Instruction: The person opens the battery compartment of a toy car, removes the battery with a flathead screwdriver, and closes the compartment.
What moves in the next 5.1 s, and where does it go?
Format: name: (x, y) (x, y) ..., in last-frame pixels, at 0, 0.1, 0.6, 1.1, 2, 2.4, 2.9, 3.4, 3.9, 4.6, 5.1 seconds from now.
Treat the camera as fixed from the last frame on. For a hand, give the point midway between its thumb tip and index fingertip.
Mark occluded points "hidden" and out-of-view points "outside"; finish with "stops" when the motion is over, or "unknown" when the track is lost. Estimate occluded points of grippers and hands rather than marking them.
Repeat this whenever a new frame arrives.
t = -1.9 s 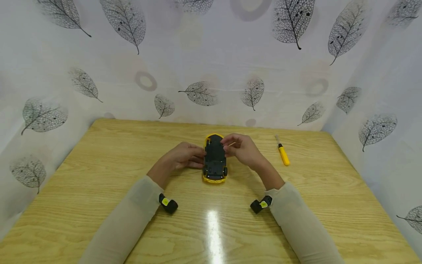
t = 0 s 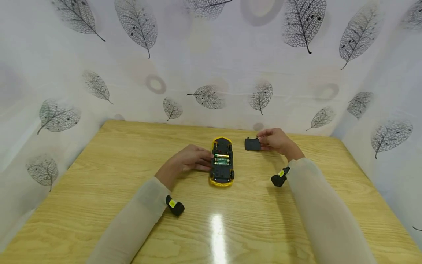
yellow-handled screwdriver: (290, 156) (290, 156) (290, 156) (290, 156) (290, 156) (290, 156) (289, 157) (288, 156) (288, 151) (267, 143) (256, 145)
right hand: (258, 137) (258, 138) (259, 139) (263, 138) (286, 142) (291, 146) (288, 151) (285, 154) (284, 149) (264, 143) (254, 145)

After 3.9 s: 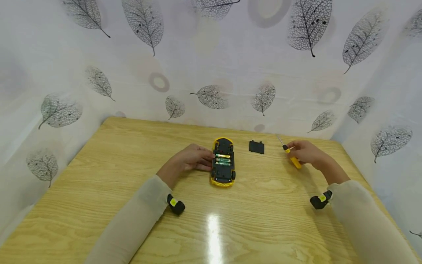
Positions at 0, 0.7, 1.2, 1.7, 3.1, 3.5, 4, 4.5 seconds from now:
yellow-handled screwdriver: (289, 153) (270, 144) (259, 146) (254, 149) (247, 150) (243, 149) (244, 148) (247, 148)
right hand: (285, 151) (266, 144) (255, 146) (247, 150) (244, 153) stops

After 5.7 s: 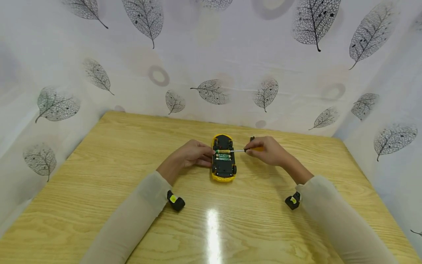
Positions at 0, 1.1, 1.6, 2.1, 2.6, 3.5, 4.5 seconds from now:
yellow-handled screwdriver: (249, 150) (250, 147) (246, 145) (241, 145) (246, 145) (249, 148) (252, 148)

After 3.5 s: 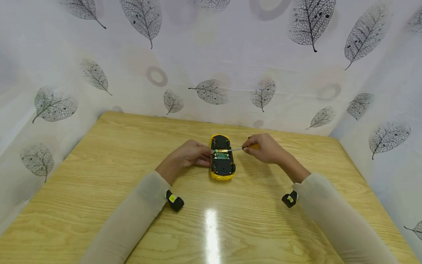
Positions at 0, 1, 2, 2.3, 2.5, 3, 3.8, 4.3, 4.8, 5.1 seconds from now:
yellow-handled screwdriver: (247, 147) (250, 148) (240, 146) (241, 145) (241, 147) (246, 147) (247, 149) (240, 148) stops

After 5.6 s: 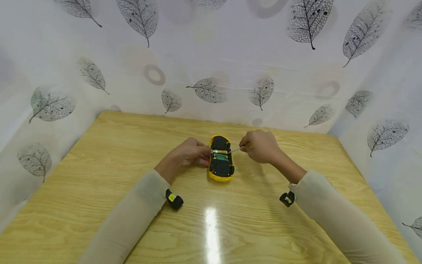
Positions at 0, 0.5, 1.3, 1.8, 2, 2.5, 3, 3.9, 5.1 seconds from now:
yellow-handled screwdriver: (243, 147) (243, 149) (245, 152) (239, 147) (236, 148) (235, 147) (241, 146) (237, 146) (235, 146)

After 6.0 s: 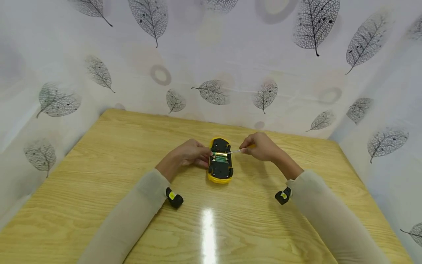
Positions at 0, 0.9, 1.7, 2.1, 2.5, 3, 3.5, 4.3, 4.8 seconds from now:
yellow-handled screwdriver: (245, 150) (238, 151) (235, 153) (236, 153) (237, 153) (244, 150) (253, 153) (247, 157) (245, 156)
left hand: (212, 156) (213, 155) (213, 155) (214, 158) (220, 159) stops
right hand: (241, 150) (239, 152) (235, 153) (234, 152) (237, 153) (241, 151) (250, 155) (246, 159) (245, 157)

